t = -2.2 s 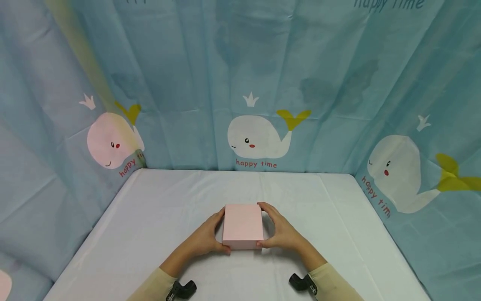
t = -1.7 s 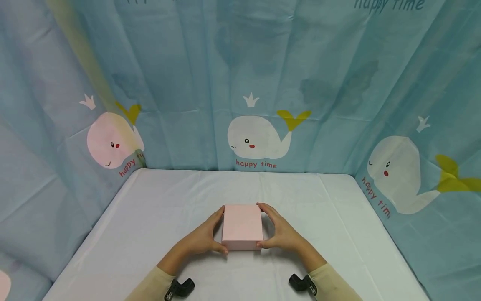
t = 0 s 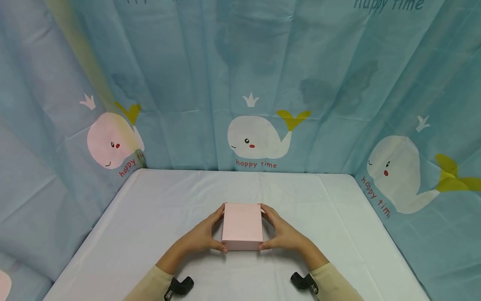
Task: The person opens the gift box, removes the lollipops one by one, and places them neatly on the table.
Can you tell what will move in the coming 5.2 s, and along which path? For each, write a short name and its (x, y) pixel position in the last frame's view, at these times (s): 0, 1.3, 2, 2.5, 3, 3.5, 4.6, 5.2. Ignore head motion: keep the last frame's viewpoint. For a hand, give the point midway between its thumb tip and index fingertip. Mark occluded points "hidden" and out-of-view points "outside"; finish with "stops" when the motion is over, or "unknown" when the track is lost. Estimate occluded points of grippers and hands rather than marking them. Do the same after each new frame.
pink gift box lid: (243, 222) (242, 222) (242, 220) (241, 221) (240, 218) (240, 213) (245, 206) (240, 202)
left hand: (221, 228) (221, 229) (218, 225) (217, 223) (216, 220) (215, 214) (219, 213) (213, 209)
right hand: (255, 227) (254, 226) (255, 225) (255, 225) (256, 217) (257, 215) (262, 211) (257, 212)

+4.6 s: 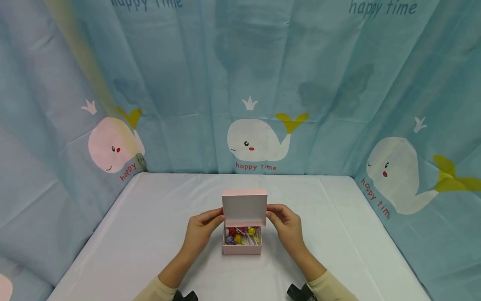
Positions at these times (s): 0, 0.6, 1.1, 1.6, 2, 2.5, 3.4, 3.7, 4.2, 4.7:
pink gift box lid: (245, 207) (240, 204) (240, 202) (229, 206) (212, 209) (191, 216) (172, 229) (173, 232) stops
left hand: (219, 215) (214, 211) (214, 211) (204, 219) (187, 222) (163, 229) (144, 239) (147, 244) stops
right hand: (262, 212) (257, 214) (255, 215) (243, 219) (227, 222) (203, 227) (180, 239) (182, 242) stops

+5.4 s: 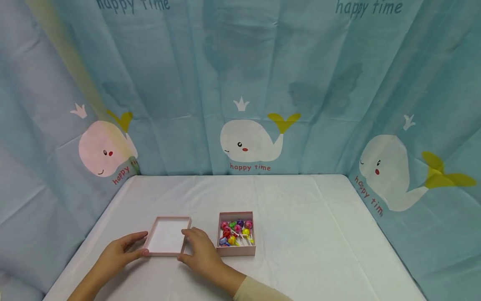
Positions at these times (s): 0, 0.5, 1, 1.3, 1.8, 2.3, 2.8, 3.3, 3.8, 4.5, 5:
left hand: (142, 244) (148, 234) (168, 227) (181, 226) (200, 225) (214, 230) (216, 234) stops
right hand: (172, 247) (178, 238) (201, 228) (212, 227) (227, 226) (243, 226) (247, 229) (246, 230) (241, 225) (232, 225) (229, 230)

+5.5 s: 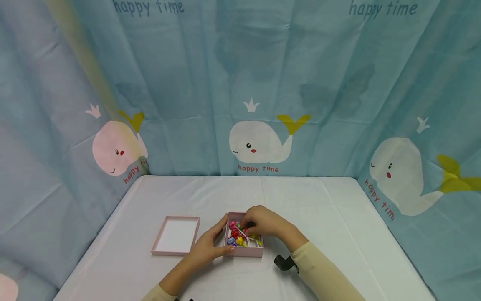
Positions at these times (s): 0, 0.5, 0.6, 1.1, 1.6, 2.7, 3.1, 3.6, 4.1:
pink lollipop: (246, 231) (246, 231) (246, 230) (248, 221) (258, 211) (281, 212) stops
right hand: (238, 233) (238, 233) (238, 232) (240, 221) (254, 212) (276, 212) (276, 215) stops

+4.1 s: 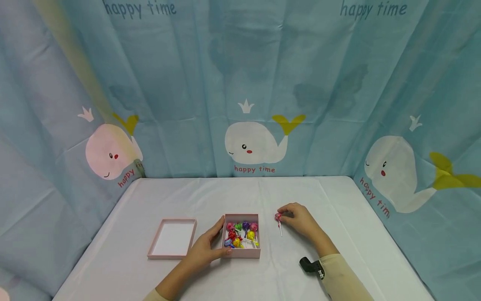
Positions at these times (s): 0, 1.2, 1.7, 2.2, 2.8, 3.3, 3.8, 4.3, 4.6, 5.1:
green lollipop: (238, 227) (238, 227) (238, 227) (238, 227) (238, 228) (239, 228) (239, 228) (242, 224) (245, 218) (256, 215)
right hand: (275, 217) (253, 211) (238, 222) (233, 229) (232, 231) (230, 230) (231, 231) (234, 224) (239, 219) (250, 216)

